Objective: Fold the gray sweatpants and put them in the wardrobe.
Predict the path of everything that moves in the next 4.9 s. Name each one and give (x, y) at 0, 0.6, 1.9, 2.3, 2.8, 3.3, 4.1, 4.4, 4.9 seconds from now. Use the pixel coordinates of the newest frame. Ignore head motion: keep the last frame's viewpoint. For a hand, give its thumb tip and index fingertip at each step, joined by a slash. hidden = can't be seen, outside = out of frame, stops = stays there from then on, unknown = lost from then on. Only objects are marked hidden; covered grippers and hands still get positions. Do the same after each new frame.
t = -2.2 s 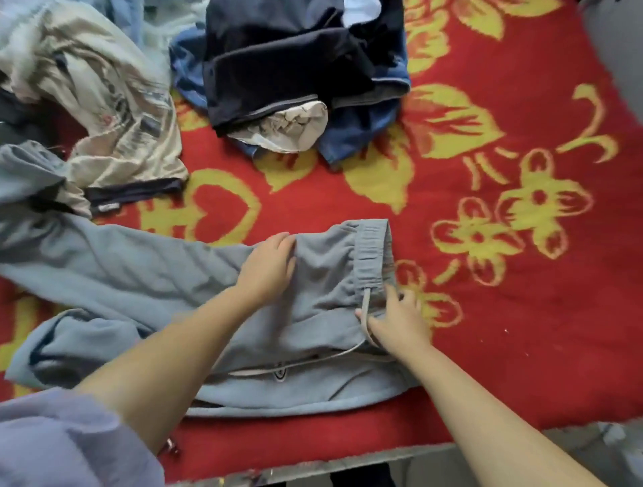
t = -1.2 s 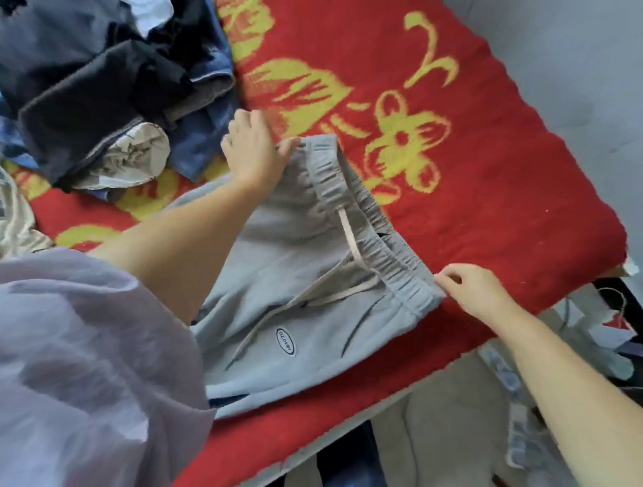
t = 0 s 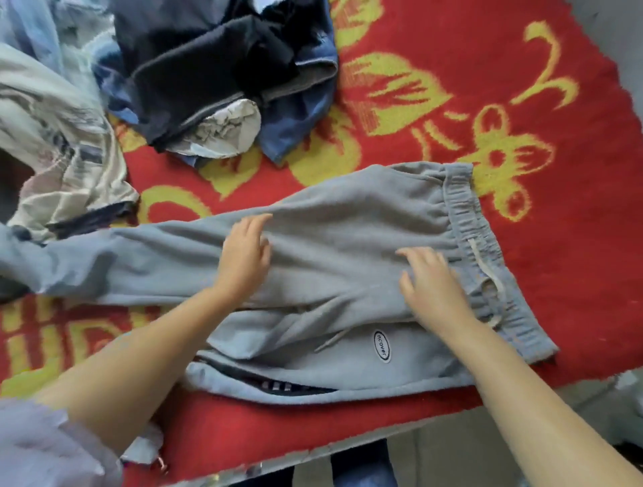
gray sweatpants: (291, 276) (261, 308) (210, 310) (220, 321) (211, 328) (176, 305) (196, 327) (147, 352) (196, 361)
left hand: (258, 245)/(264, 219) (121, 438)/(122, 400) (57, 391)/(28, 357) (32, 459)/(32, 464) (97, 304)/(109, 275) outside (1, 300)/(6, 291) outside outside/(24, 480)
right hand: (405, 272)/(399, 250) (248, 390)/(242, 366) (200, 339)/(198, 316) (208, 394)/(211, 386) (187, 290)/(188, 283) (177, 342)/(178, 336) (191, 242)/(188, 216) (189, 207)/(174, 194) (211, 421)/(209, 403)

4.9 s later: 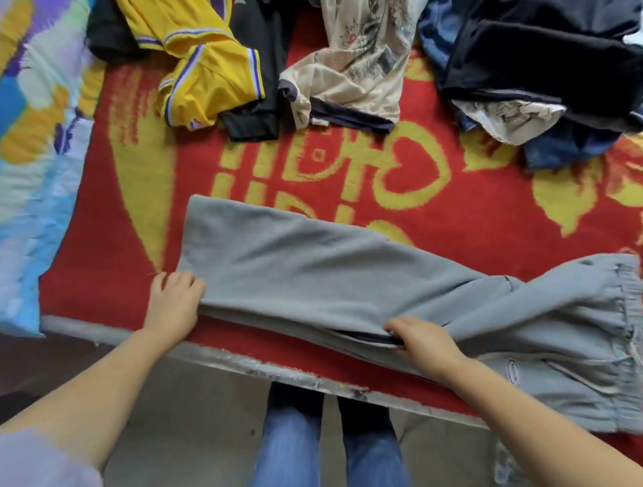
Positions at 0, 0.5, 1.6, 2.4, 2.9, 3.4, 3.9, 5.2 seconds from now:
gray sweatpants: (402, 291) (390, 292) (449, 326) (457, 319) (502, 344) (418, 310) (405, 303) (334, 293)
left hand: (179, 304)/(194, 297) (445, 317)/(444, 307) (447, 373)/(453, 370) (427, 378)/(434, 341) (536, 374)/(515, 344) (495, 320)/(479, 278) (457, 319)/(440, 280) (315, 292)/(296, 291)
right hand: (392, 345)/(385, 328) (585, 272)/(562, 254) outside outside outside (514, 374)/(510, 341) (534, 334)/(532, 319) (368, 226)/(378, 235)

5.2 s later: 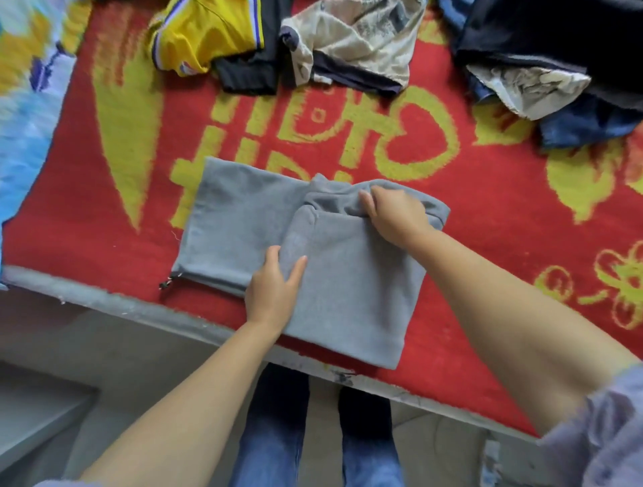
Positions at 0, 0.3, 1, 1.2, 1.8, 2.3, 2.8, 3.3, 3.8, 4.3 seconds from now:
gray sweatpants: (321, 261) (323, 258) (330, 244) (329, 254) (264, 241) (202, 217) (200, 217) (199, 213) (197, 205) (132, 204)
left hand: (301, 257)/(281, 255) (299, 258)/(277, 241) (310, 165)/(307, 168) (342, 183)/(334, 148) (233, 234)/(261, 228) (127, 254)/(130, 268) (142, 269)/(160, 274) (223, 262)/(193, 250) (273, 258)/(215, 229) (136, 251)/(122, 216)
right hand: (364, 189)/(375, 202) (394, 185)/(400, 186) (299, 298)/(296, 279) (377, 253)/(388, 224) (305, 212)/(298, 211) (270, 147)/(267, 140) (215, 146)/(233, 141) (247, 219)/(228, 203) (279, 211)/(230, 205) (137, 176)/(135, 181)

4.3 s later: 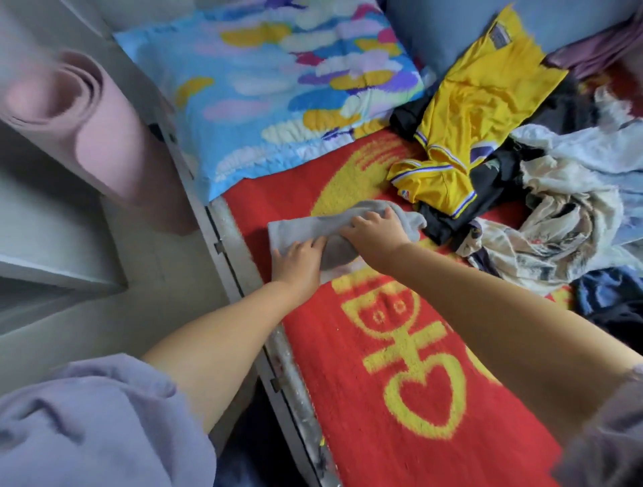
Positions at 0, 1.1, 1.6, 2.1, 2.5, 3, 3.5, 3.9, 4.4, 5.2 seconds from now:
gray sweatpants: (337, 241) outside outside outside outside (67, 174) (91, 201) (54, 214) (53, 219) (53, 219)
left hand: (313, 264)/(321, 239) outside outside outside outside outside (25, 240)/(16, 218) outside outside outside
right hand: (358, 235)/(349, 232) outside outside outside outside outside (44, 234)/(27, 215) outside outside outside

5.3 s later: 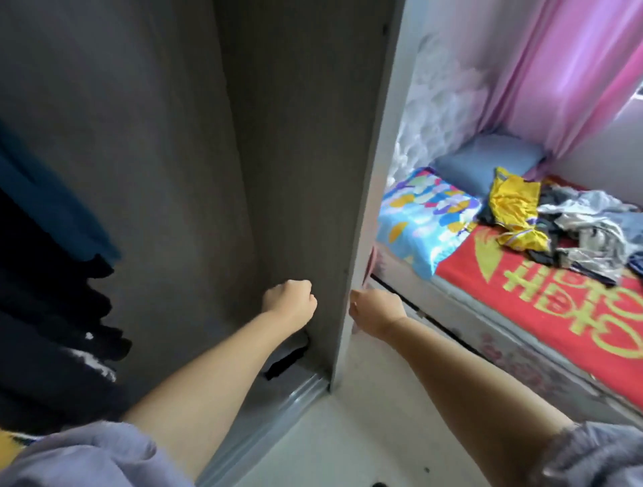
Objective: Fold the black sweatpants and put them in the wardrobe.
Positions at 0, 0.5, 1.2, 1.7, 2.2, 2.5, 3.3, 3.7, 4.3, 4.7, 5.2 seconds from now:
black printed long-sleeve shirt: (548, 236) (548, 236) (548, 236) (548, 236) (548, 236) (548, 236) (593, 223) outside outside outside outside
left hand: (307, 292)/(304, 298) (565, 343)/(551, 340) outside (637, 267)/(627, 268) (593, 276)/(587, 276) (556, 275)/(561, 263) (602, 238)/(605, 240) outside outside outside outside
right hand: (353, 300)/(355, 299) (612, 378)/(611, 383) outside outside (622, 291)/(619, 297) (571, 296)/(581, 288) (594, 253)/(611, 239) outside outside outside outside

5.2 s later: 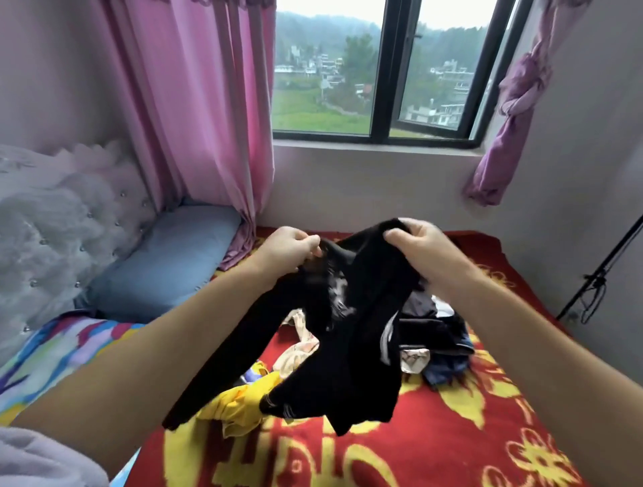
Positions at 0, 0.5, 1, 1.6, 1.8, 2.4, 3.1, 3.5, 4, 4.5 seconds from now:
black printed long-sleeve shirt: (347, 326) (351, 334) (330, 299) (363, 293) (358, 327) (343, 333) (379, 330) (490, 314) (367, 445) (376, 442)
left hand: (318, 238)/(316, 251) (365, 195)/(364, 208) (262, 209)/(266, 216) (249, 174)/(260, 183) (309, 208)/(319, 213) (356, 220)/(363, 218) (426, 213)/(420, 215) (458, 201)/(431, 197) (211, 461)/(231, 451) outside
right hand: (381, 237)/(370, 240) (376, 284)/(368, 272) (449, 256)/(439, 257) (444, 183)/(440, 193) (403, 198)/(396, 211) (358, 233)/(338, 207) (467, 309)/(472, 319) (591, 266)/(590, 268) outside outside

